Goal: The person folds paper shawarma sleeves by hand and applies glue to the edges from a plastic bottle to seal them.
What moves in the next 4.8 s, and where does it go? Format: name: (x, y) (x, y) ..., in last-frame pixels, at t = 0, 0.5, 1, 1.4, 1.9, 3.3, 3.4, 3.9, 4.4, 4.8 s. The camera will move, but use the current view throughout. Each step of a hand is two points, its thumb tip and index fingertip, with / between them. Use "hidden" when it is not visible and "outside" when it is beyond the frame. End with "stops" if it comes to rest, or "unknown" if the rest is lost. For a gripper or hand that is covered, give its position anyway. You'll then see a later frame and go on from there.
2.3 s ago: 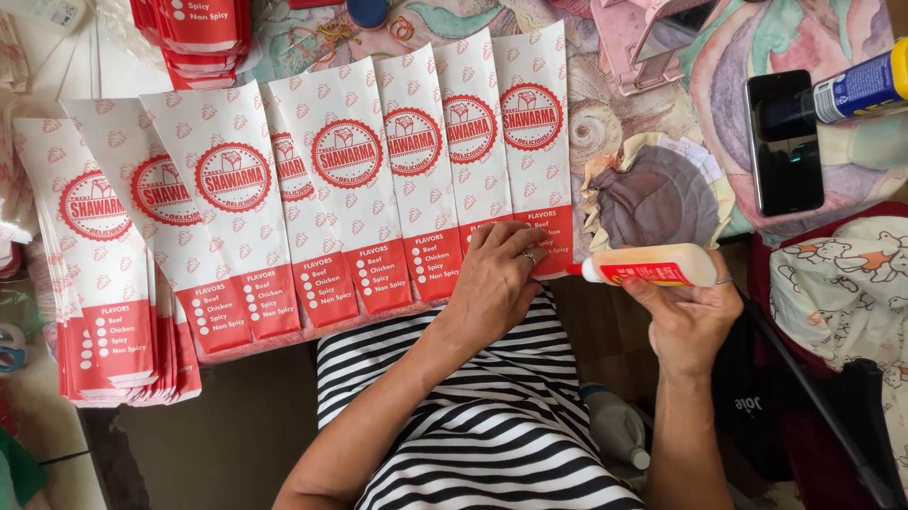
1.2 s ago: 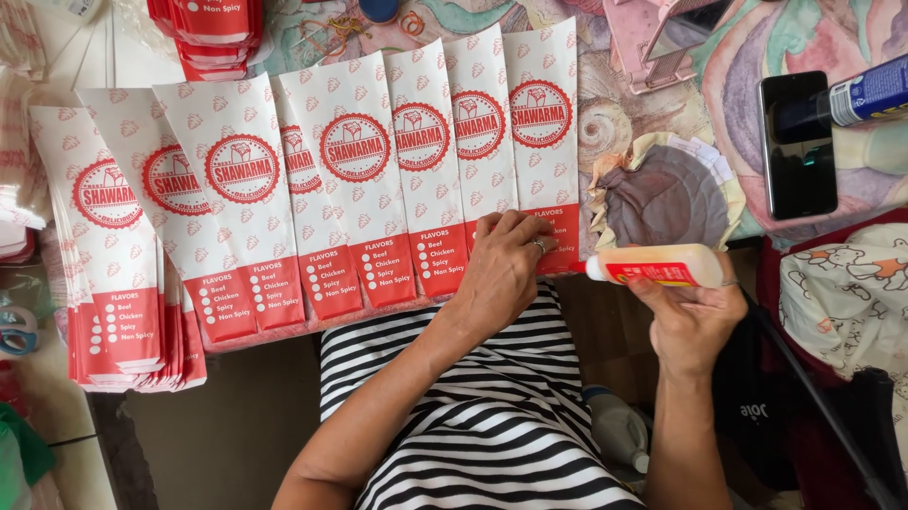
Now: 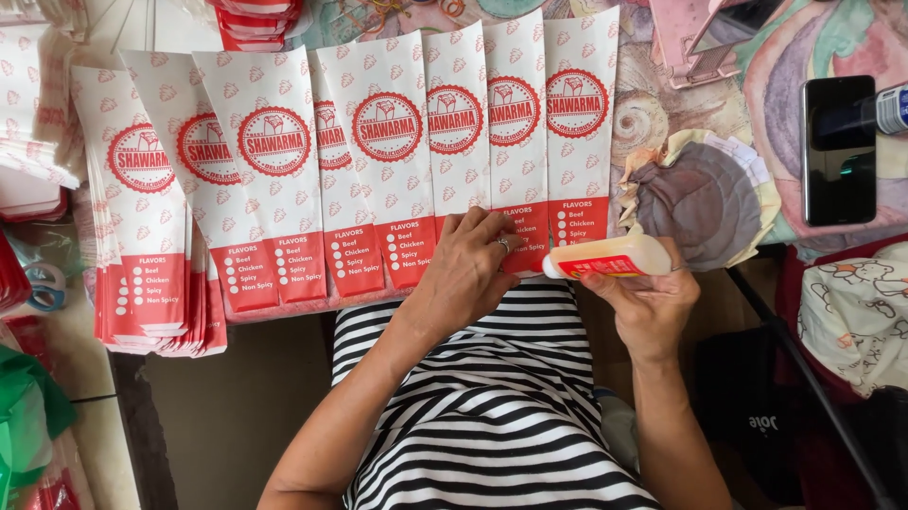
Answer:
white glue bottle with red cap: (607, 258) (616, 260) (629, 261) (596, 259) (587, 259) (558, 258) (544, 260) (567, 255) (512, 251) (466, 259)
left hand: (515, 274)/(518, 243) (513, 279)/(517, 243) (520, 263)/(517, 243) (507, 255)/(516, 240) (504, 253)/(517, 238) (455, 268)/(457, 253) (455, 268)/(459, 254) (445, 267)/(461, 258) (396, 269)/(400, 261) (401, 301)/(402, 267)
right hand: (586, 276)/(623, 249) (597, 276)/(632, 251) (611, 276)/(651, 253) (576, 277)/(613, 248) (566, 277)/(600, 251) (540, 276)/(572, 242) (527, 279)/(557, 246) (552, 272)/(584, 240) (500, 269)/(529, 234) (453, 286)/(473, 249)

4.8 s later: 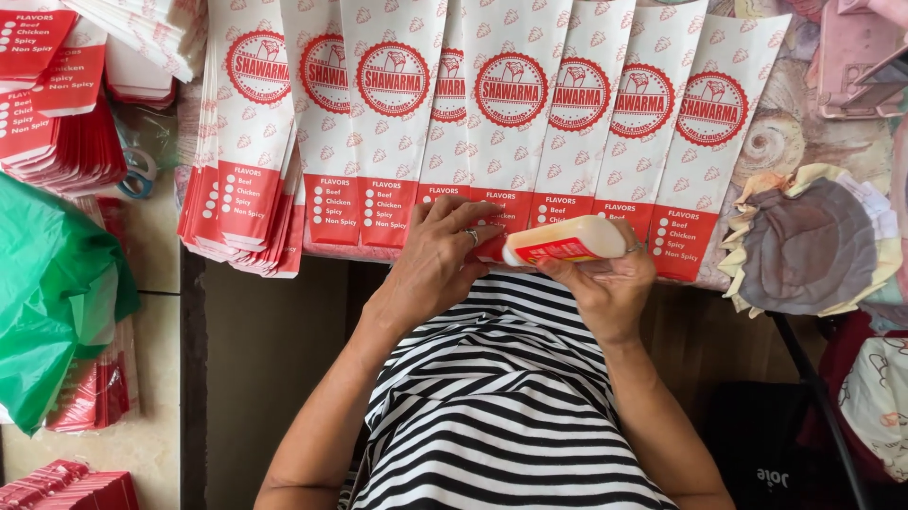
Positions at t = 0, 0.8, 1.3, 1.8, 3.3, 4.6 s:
white glue bottle with red cap: (565, 242) (560, 244) (563, 253) (592, 257) (478, 234) (543, 231)
left hand: (487, 269)/(499, 235) (483, 237)/(501, 233) (469, 233)/(501, 234) (468, 234)/(498, 235) (427, 262)/(428, 236) (392, 224)/(408, 215)
right hand: (543, 267)/(576, 233) (546, 262)/(577, 231) (545, 271)/(578, 242) (575, 272)/(610, 244) (464, 255)/(489, 223) (528, 247)/(562, 212)

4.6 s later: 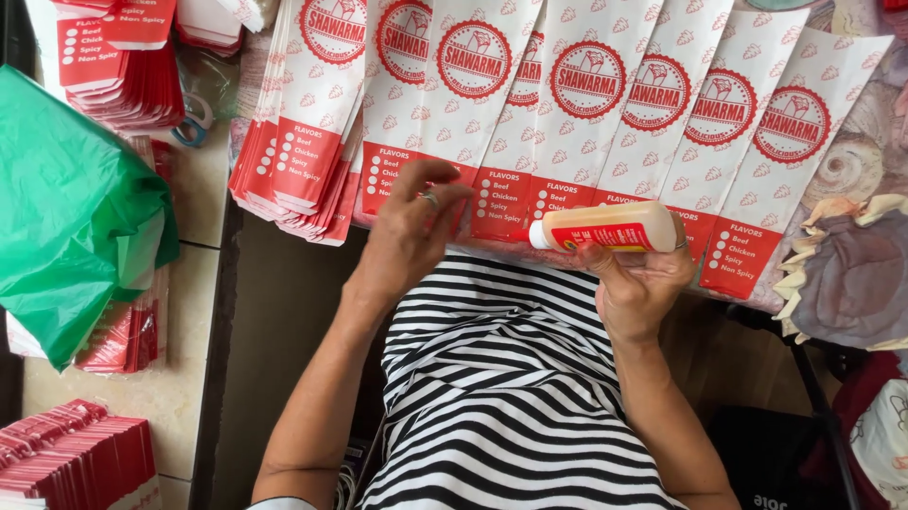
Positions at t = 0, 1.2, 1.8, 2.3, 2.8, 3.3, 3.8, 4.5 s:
white glue bottle with red cap: (603, 229) (505, 209) (495, 215) (486, 218) (535, 216) (442, 194) (462, 192) (437, 192)
left hand: (453, 203)/(471, 196) (423, 228)/(435, 202) (412, 227)/(436, 208) (410, 215)/(433, 200) (354, 185)/(369, 172) (371, 226)/(380, 190) (375, 222)/(376, 197) (358, 202)/(376, 194)
right hand: (585, 244)/(626, 212) (489, 231)/(520, 199) (485, 231)/(515, 201) (473, 228)/(510, 212) (523, 221)/(560, 200) (430, 214)/(457, 181) (451, 215)/(476, 182) (425, 212)/(449, 178)

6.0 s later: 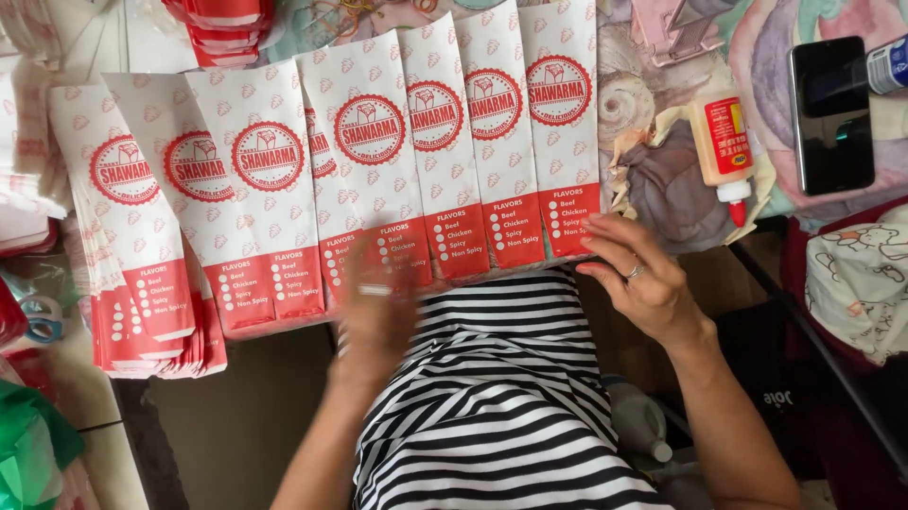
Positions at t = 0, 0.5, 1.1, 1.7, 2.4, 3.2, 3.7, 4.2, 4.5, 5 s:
left hand: (391, 237)/(385, 217) (566, 258)/(571, 244) (569, 259)/(564, 259) (560, 249)/(558, 241) (562, 247)/(555, 228) (565, 250)/(558, 232) (550, 246)/(558, 238) (556, 249)/(562, 239) (521, 264)/(533, 252) (504, 275)/(506, 266)
right hand: (572, 260)/(578, 237) (594, 252)/(595, 245) (599, 248)/(597, 248) (597, 233)/(612, 235) (597, 231)/(611, 236) (600, 228)/(611, 232) (595, 228)/(609, 228) (599, 226)/(607, 230) (615, 226)/(603, 234) (535, 268)/(533, 259)

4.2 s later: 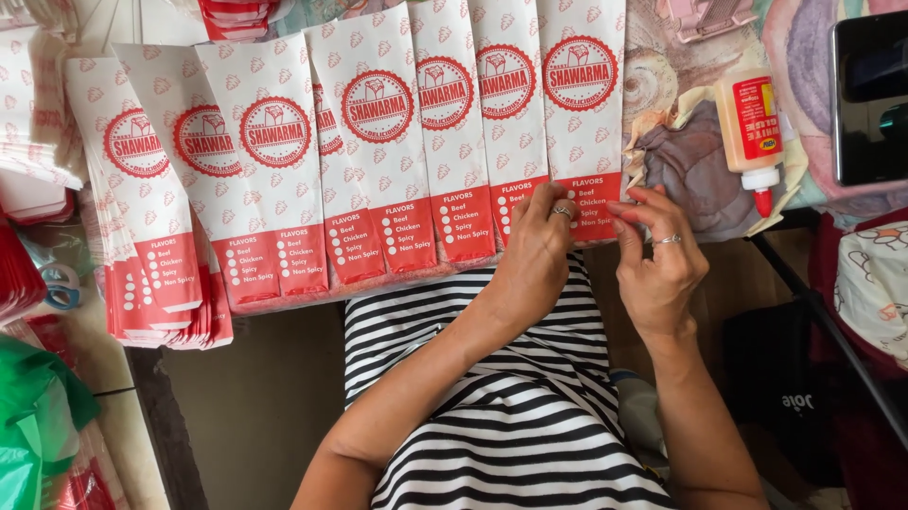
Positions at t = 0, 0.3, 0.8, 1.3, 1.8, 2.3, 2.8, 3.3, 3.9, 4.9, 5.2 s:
left hand: (569, 233)/(575, 222) (530, 246)/(542, 233) (513, 258)/(515, 248) (507, 251)/(508, 251) (509, 240)/(505, 229) (533, 238)/(512, 229) (508, 240)/(508, 228) (512, 244)/(509, 228) (528, 237)/(513, 225) (451, 272)/(451, 259) (451, 275)/(452, 268)
right hand: (614, 208)/(622, 213) (631, 209)/(617, 216) (544, 250)/(542, 241) (545, 240)/(549, 238) (525, 234)/(545, 220) (544, 226)/(546, 222) (543, 226)/(548, 221) (547, 227)/(548, 221) (541, 230)/(545, 221) (481, 265)/(474, 251) (491, 264)/(483, 259)

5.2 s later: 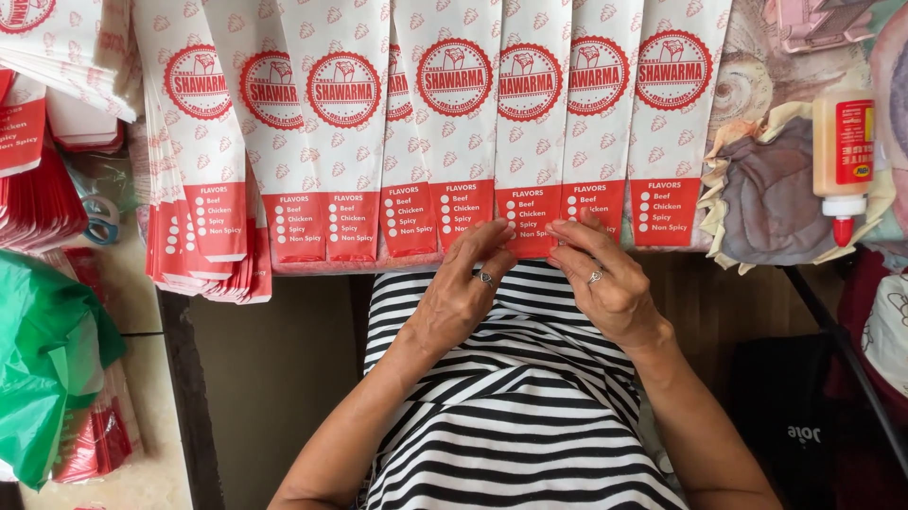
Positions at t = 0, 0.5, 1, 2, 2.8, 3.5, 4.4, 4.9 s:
left hand: (508, 261)/(511, 253) (510, 246)/(508, 243) (501, 244)/(506, 230) (507, 235)/(510, 223) (456, 255)/(450, 236) (447, 256)/(453, 245) (450, 240)/(445, 228) (454, 236)/(445, 221)
right hand: (553, 254)/(547, 248) (546, 242)/(553, 243) (541, 233)/(548, 228) (549, 228)/(552, 221) (493, 243)/(487, 228) (484, 252)/(480, 243) (473, 234)/(481, 221) (480, 234)/(480, 226)

